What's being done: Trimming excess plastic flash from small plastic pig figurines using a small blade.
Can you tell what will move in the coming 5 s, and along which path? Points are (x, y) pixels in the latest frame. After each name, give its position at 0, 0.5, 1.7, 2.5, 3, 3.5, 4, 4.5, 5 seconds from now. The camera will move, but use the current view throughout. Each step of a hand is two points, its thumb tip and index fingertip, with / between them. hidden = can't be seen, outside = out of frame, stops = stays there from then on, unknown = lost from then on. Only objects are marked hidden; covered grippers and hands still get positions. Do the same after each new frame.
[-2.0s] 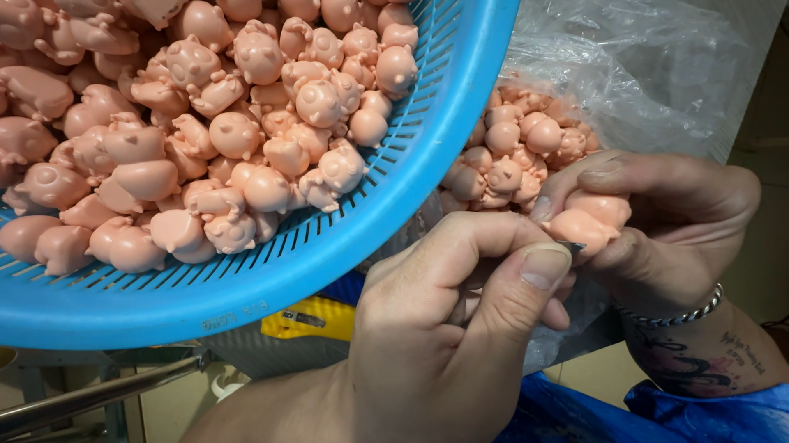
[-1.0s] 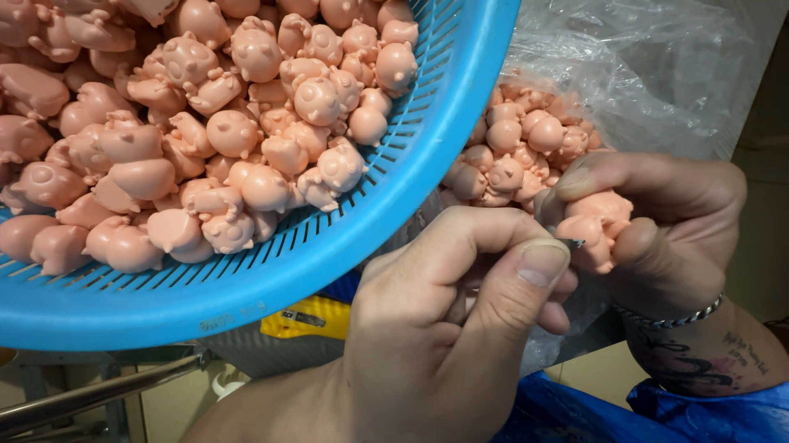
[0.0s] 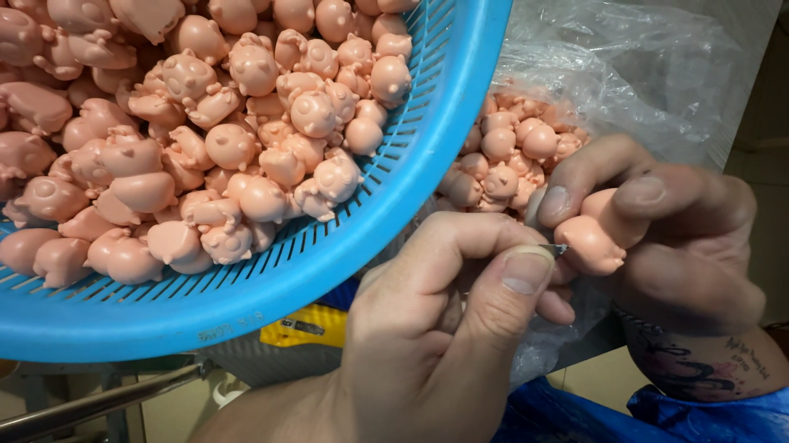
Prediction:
small metal blade: (555, 249) (583, 280) (599, 351) (556, 251) (563, 237) (569, 235) (570, 236) (574, 239) (578, 242)
pink plastic pig figurine: (599, 233) (585, 180) hidden hidden hidden hidden hidden hidden hidden
left hand: (531, 263)/(538, 256) (551, 289)/(551, 276) (550, 356)/(547, 317) (530, 267)/(531, 242) (543, 257)/(533, 230) (552, 255)/(553, 245) (552, 255)/(553, 241) (564, 269)/(574, 256) (562, 260)/(562, 247)
right hand: (646, 268)/(631, 200) (597, 194)/(563, 148) (161, 94)/(208, 43) (670, 225)/(608, 181) (624, 243)/(598, 176) (627, 240)/(583, 175) (613, 239)/(575, 183) (617, 237)/(571, 184) (628, 237)/(574, 185)

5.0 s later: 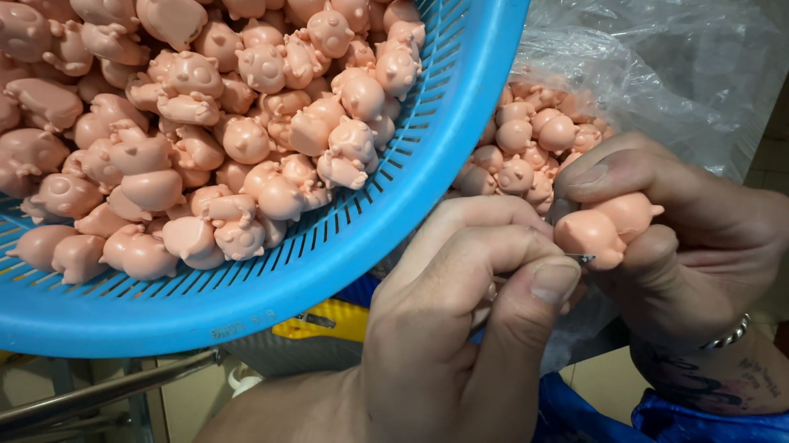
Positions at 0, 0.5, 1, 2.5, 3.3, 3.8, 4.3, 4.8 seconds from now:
small metal blade: (581, 258) (598, 269) (591, 268) (580, 256) (626, 271) (636, 278) stops
pink plastic pig figurine: (607, 229) (606, 226) (599, 225) (605, 211) (622, 242) (628, 249) (623, 254) (619, 259)
left hand: (563, 276)/(565, 262) (572, 288)/(581, 274) (570, 285)/(573, 270) (560, 273)/(554, 248) (613, 295)/(610, 268) (618, 288)/(614, 274) stops
right hand: (636, 247)/(582, 190) (648, 241)/(582, 191) (641, 234)/(579, 189) (667, 206)/(574, 167) (634, 282)/(617, 211) (645, 287)/(615, 218) (632, 293)/(619, 227) (630, 297)/(611, 238)

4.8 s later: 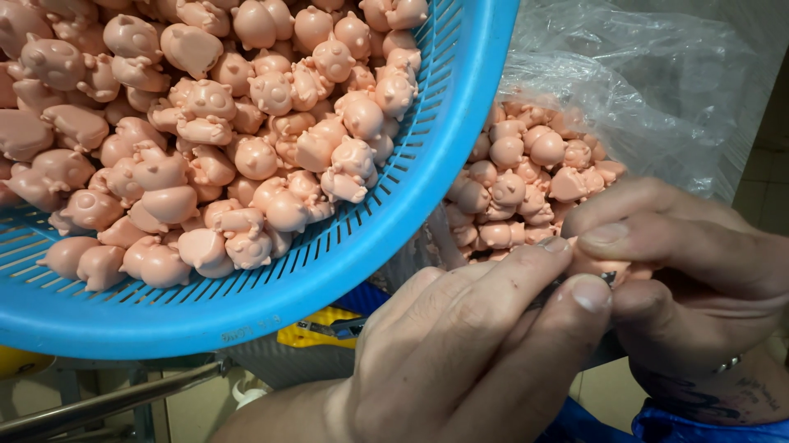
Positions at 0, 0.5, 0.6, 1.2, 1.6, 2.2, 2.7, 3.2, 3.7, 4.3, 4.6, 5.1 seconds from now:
small metal blade: (605, 278) (611, 286) (611, 286) (599, 278) (584, 273) (576, 283) hidden hidden hidden hidden hidden (563, 276)
pink plastic pig figurine: (605, 265) (609, 264) (609, 264) (610, 253) (613, 257) (611, 256) (609, 255) (604, 262) (595, 265) (594, 267) (596, 268) (611, 230)
left hand: (594, 288)/(589, 272) (594, 295)/(592, 285) (594, 295)/(595, 285) (596, 311)/(588, 289) (566, 315)/(561, 287) (553, 312)/(546, 284) (573, 306)/(563, 275) (567, 296)/(571, 281) (573, 303)/(574, 282) (585, 304)/(580, 282) (582, 306)/(581, 281) (545, 294)/(536, 268)
right hand: (616, 301)/(598, 245) (620, 303)/(601, 243) (617, 303)/(599, 245) (602, 296)/(612, 209) (589, 277)/(616, 220) (613, 286)/(635, 205) (650, 281)/(615, 202) (644, 284)/(585, 205) (640, 272)/(573, 211) (639, 264)/(569, 214) (641, 265)/(568, 216) (658, 260)/(645, 190)

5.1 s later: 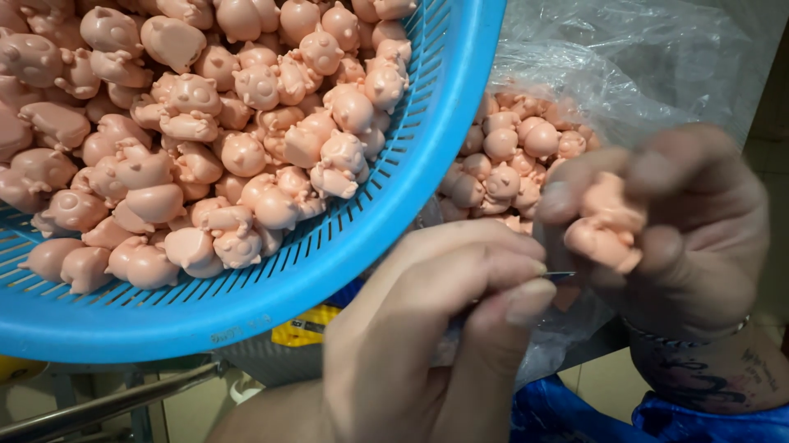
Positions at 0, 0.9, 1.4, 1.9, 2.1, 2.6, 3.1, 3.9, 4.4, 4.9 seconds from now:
pink plastic pig figurine: (605, 225) (580, 249) (577, 255) (584, 253) (583, 253) (583, 256) (581, 259) (590, 252) (601, 225) (611, 199)
left hand: (538, 293)/(529, 266) (524, 281)/(526, 271) (533, 295)/(530, 286) (523, 288)/(529, 282) (527, 290)/(532, 286) (519, 287)/(532, 266) (525, 293)/(536, 287) (521, 293)/(530, 268) (530, 288)/(537, 257) (533, 288)/(538, 257)
right hand: (653, 255)/(640, 184) (588, 272)/(595, 224) (592, 276)/(579, 227) (611, 270)/(576, 214) (610, 269)/(575, 213) (609, 275)/(571, 213) (604, 274)/(562, 220) (617, 271)/(597, 207) (620, 213)/(599, 173) (610, 214)/(596, 129)

